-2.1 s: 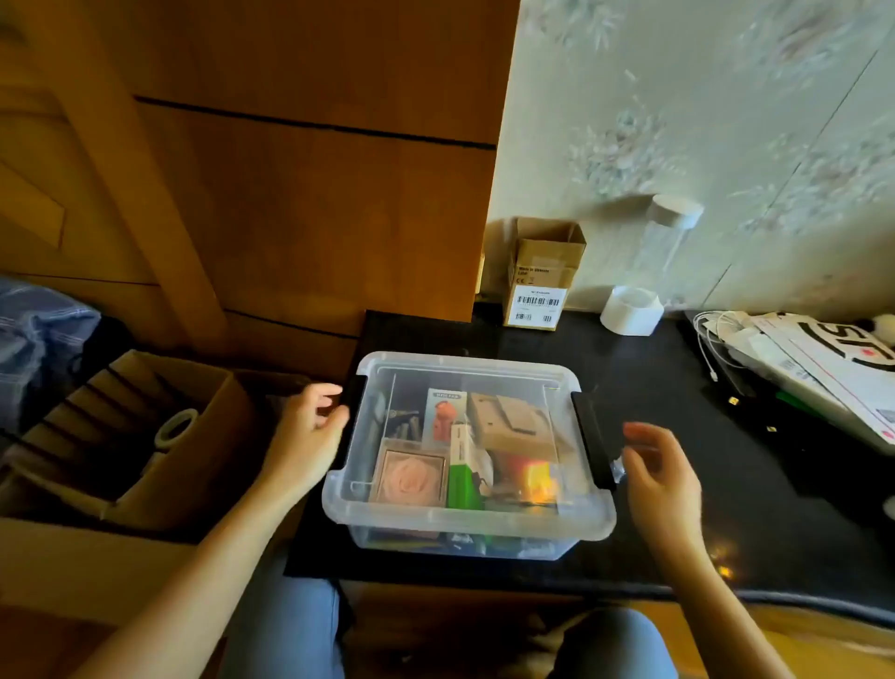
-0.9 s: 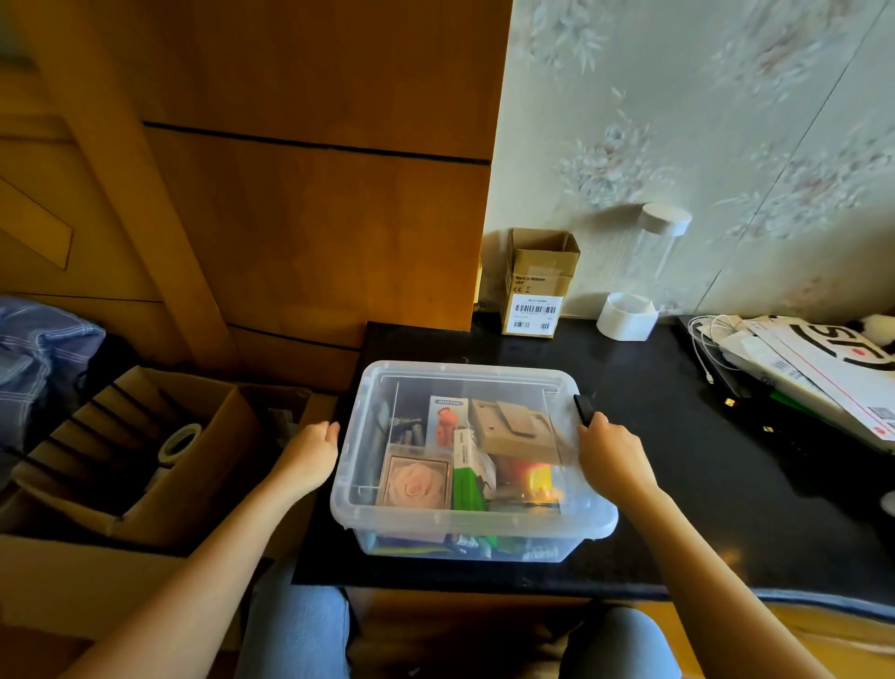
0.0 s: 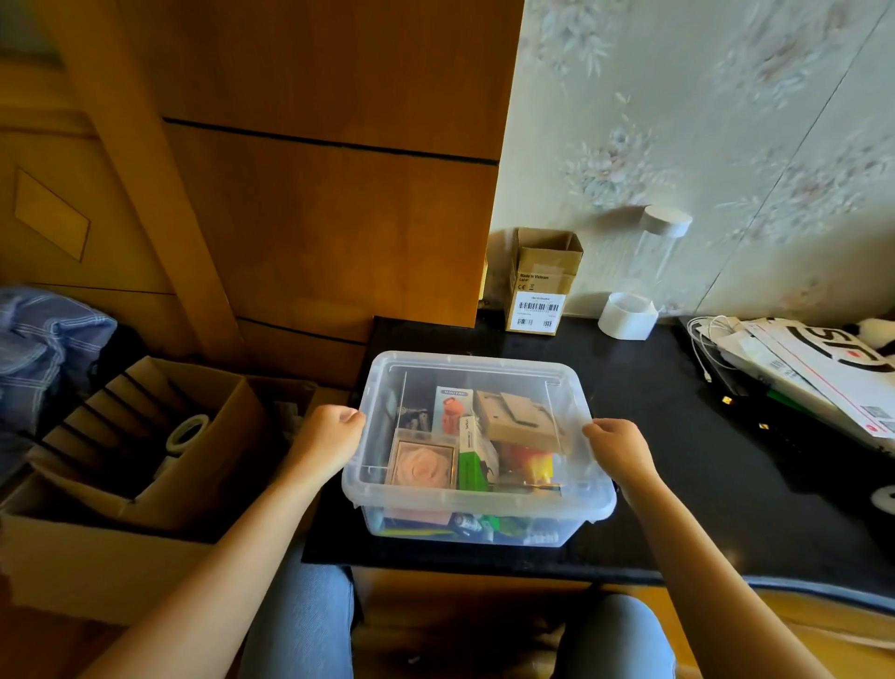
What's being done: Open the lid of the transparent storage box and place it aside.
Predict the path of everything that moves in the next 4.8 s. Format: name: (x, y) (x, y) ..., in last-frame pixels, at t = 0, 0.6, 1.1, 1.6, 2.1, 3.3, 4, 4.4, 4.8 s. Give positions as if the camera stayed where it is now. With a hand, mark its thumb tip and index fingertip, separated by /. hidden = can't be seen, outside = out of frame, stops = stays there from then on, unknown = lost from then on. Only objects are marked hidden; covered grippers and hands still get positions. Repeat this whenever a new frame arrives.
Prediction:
clear plastic lid: (475, 433) (486, 387) (508, 302) (500, 348) (538, 356) (739, 497) (721, 477) stops
left hand: (357, 413)/(348, 431) (357, 388)/(366, 390) (370, 323)/(365, 294) (431, 370)/(434, 347) (481, 383)/(471, 348) (680, 556)/(657, 511) (671, 534)/(656, 511) (666, 482)/(689, 490) (458, 403)/(480, 408)
right hand: (588, 429)/(580, 442) (596, 394)/(597, 374) (604, 349)/(603, 328) (531, 388)/(514, 379) (627, 415)/(601, 431) (814, 576)/(801, 583) (788, 556)/(776, 572) (687, 466)/(679, 474) (547, 409)/(543, 414)

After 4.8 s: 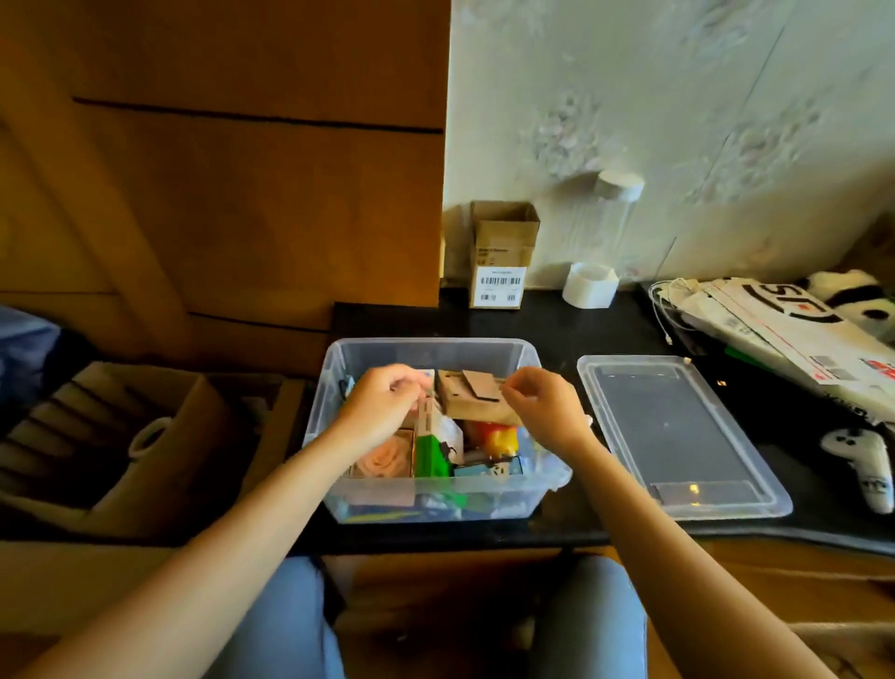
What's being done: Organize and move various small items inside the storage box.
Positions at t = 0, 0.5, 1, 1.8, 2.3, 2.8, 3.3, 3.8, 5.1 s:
small bottle with white cap: (583, 427) (581, 427) (583, 430) (548, 347) (525, 343) (504, 376) (516, 369) stops
wooden picture frame: (475, 396) (483, 395) (488, 396) (487, 373) (415, 349) (386, 408) (386, 421) stops
red and yellow figurine: (492, 438) (492, 438) (492, 438) (492, 438) (492, 438) (492, 438) (492, 438) (493, 429) (399, 367)
left hand: (411, 384)/(434, 387) (435, 388)/(450, 386) (463, 406)/(472, 389) (458, 379)/(474, 364) (398, 333)/(393, 325) (373, 375)/(367, 369) (437, 365)/(459, 354) (474, 438)/(495, 408) (382, 341)/(382, 325)
right hand: (504, 382)/(500, 388) (591, 420)/(594, 412) (582, 422)/(583, 422) (551, 336)/(551, 339) (530, 333)/(533, 332) (508, 365)/(508, 365) (520, 360)/(520, 360) (525, 361)/(527, 360) (516, 365)/(519, 363)

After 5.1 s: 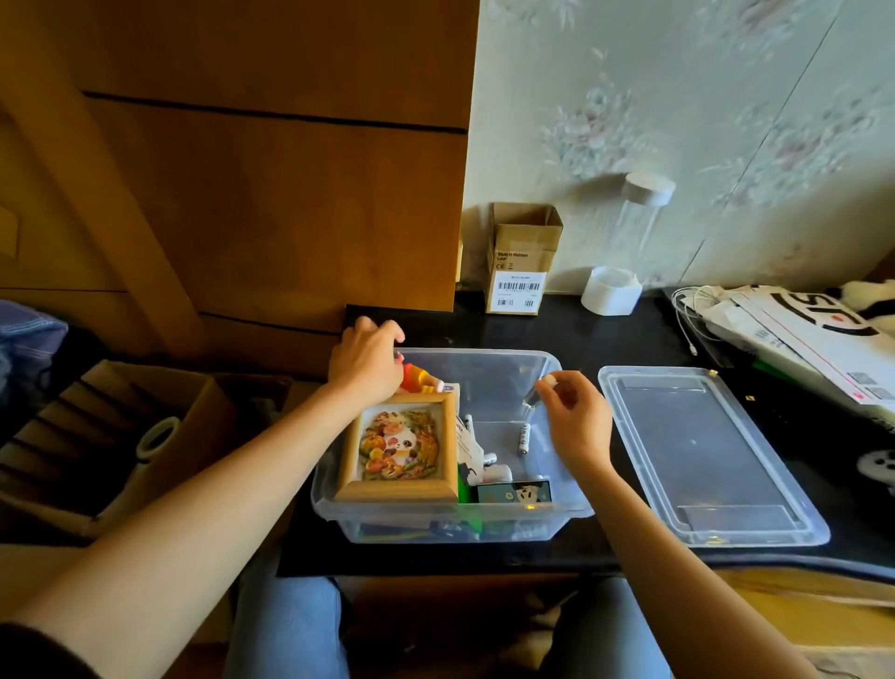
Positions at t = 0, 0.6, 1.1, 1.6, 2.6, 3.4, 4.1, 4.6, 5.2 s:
small bottle with white cap: (538, 391) (551, 385) (551, 385) (524, 403) hidden (515, 412) hidden hidden (522, 407)
red and yellow figurine: (415, 378) (395, 374) stops
green and white product box: (467, 459) (467, 459) (467, 459) (467, 459) (467, 459) (467, 459) (472, 450) (504, 383) (520, 359)
left hand: (400, 353)/(400, 335) (514, 443)/(523, 438) (494, 443)/(492, 427) (472, 395)/(479, 389) (464, 389)/(461, 384) (463, 394)/(461, 381) (456, 379)/(459, 377) (460, 398)/(462, 396) (512, 380)/(510, 359)
right hand: (541, 381)/(544, 379) (558, 378)/(560, 376) (556, 377)/(560, 373) (526, 390)/(528, 381) (521, 403)/(521, 392) (518, 407)/(516, 393) (503, 431)/(493, 422) (554, 349)/(545, 354) (576, 333)/(564, 327)

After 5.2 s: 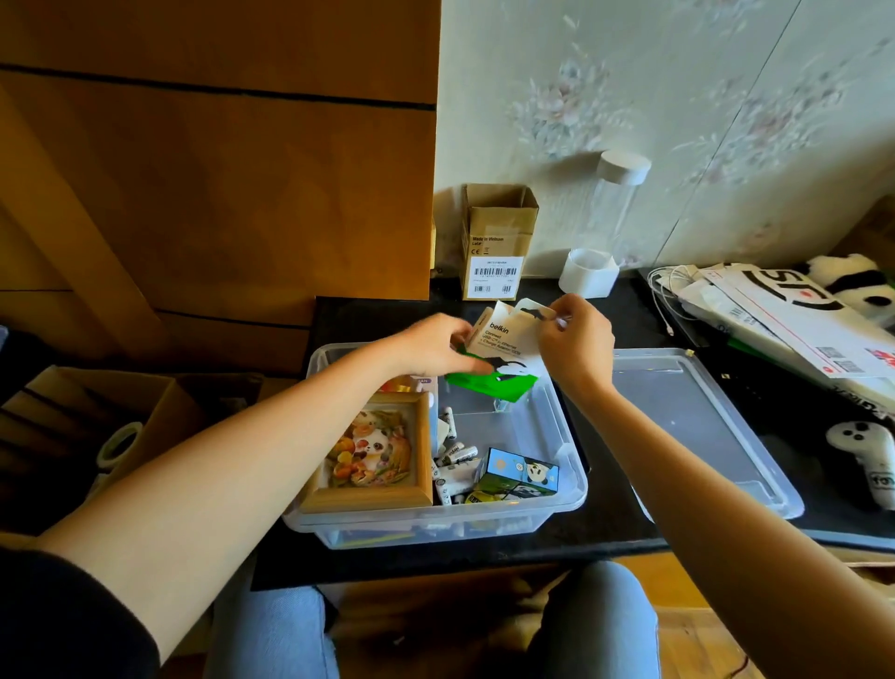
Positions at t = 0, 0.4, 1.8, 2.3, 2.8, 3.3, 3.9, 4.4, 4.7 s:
green and white product box: (499, 353) (483, 353) (474, 364) (472, 374) (474, 377) (475, 378) (468, 386) stops
left hand: (492, 372)/(489, 350) (462, 363)/(463, 342) (445, 356)/(457, 345) (440, 358)/(452, 349) (436, 357)/(451, 353) (442, 361)/(454, 355) (426, 352)/(445, 362) (437, 355)/(454, 349) (442, 365)/(454, 362)
right hand: (557, 320)/(544, 314) (509, 350)/(507, 318) (517, 374)/(511, 360) (498, 393)/(495, 388) (487, 422)/(458, 408) (484, 431)/(468, 432) (505, 389)/(486, 360) (500, 375)/(492, 350) (497, 361)/(490, 353)

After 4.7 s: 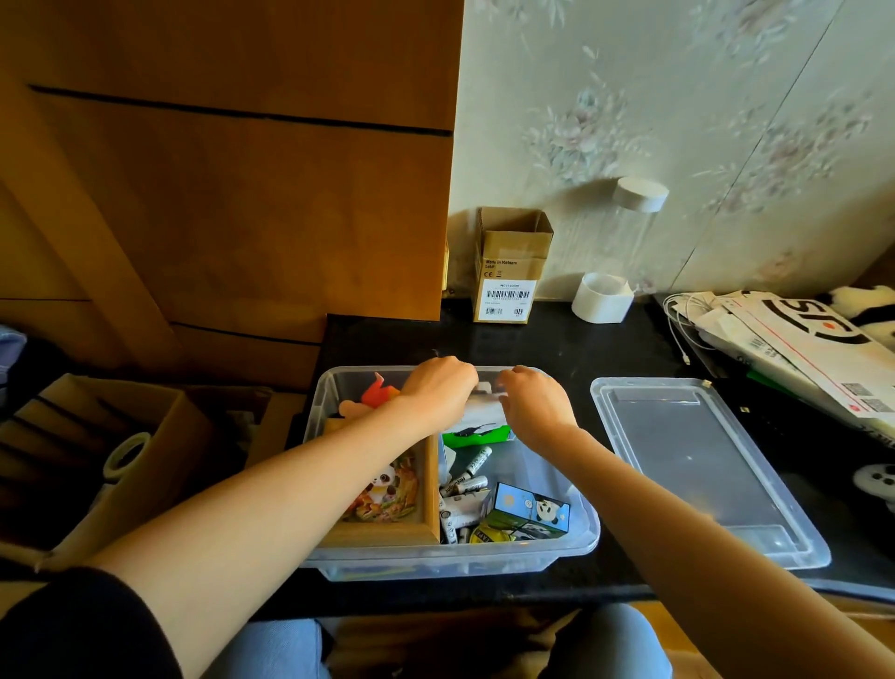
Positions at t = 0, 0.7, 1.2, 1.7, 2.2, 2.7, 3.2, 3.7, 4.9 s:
white battery: (478, 459) (482, 462) (492, 459) (501, 456) hidden hidden hidden hidden hidden
left hand: (451, 392)/(464, 389) (458, 396)/(463, 387) (459, 396)/(469, 380) (466, 392)/(482, 379) (466, 401)/(474, 393) (463, 399)/(473, 408) (461, 402)/(474, 409) (461, 398)/(471, 407) (464, 402)/(471, 415)
right hand: (507, 390)/(500, 380) (500, 452)/(483, 442) (504, 448)/(504, 439) (507, 437)/(501, 424) (505, 441)/(501, 428) (475, 472)/(468, 462) (503, 452)/(502, 442) (479, 474)/(468, 471) (465, 480)/(451, 476)

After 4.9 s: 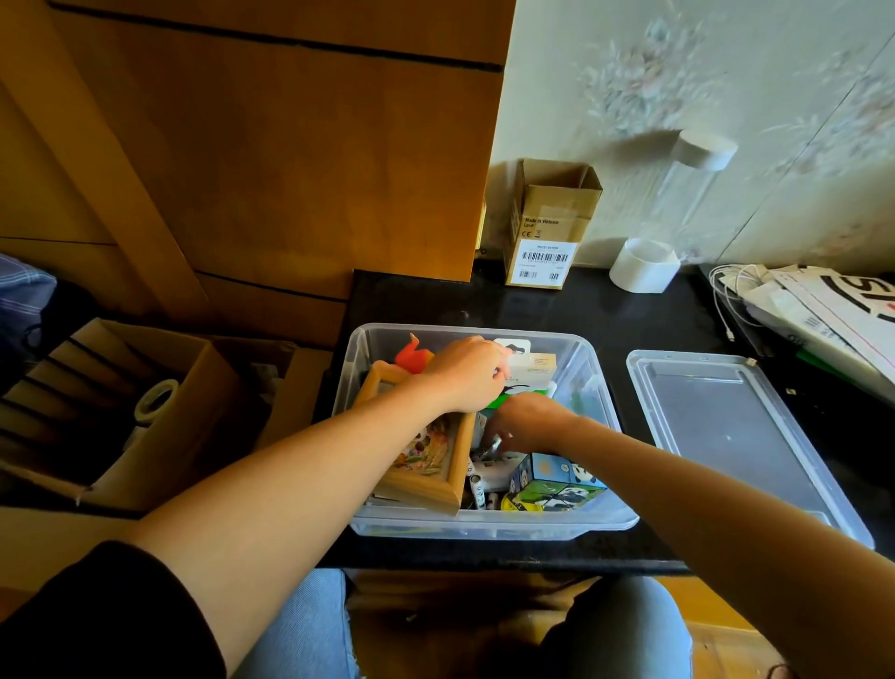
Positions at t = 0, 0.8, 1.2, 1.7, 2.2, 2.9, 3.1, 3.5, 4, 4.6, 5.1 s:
blue panda puzzle block: (557, 482) (557, 482) (557, 482) (557, 482) (557, 482) (542, 468) (552, 476) (563, 487) (511, 491) (520, 499) (520, 500)
left hand: (501, 367)/(506, 380) (498, 368)/(503, 388) (502, 369)/(506, 385) (502, 369)/(502, 385) (503, 368)/(503, 385) (503, 371)/(511, 379) (506, 380)/(513, 379) (573, 485)/(541, 476) (492, 494)/(488, 471) (518, 497)/(514, 471) (510, 494)/(517, 467)
right hand: (495, 446)/(480, 441) (541, 413)/(533, 403) (511, 446)/(506, 443) (518, 440)/(516, 437) (502, 450)/(503, 450) (529, 422)/(537, 419) (546, 441)/(545, 435) (545, 465)/(535, 453) (553, 439)/(550, 431) (544, 423)/(535, 410) (550, 473)/(549, 460)

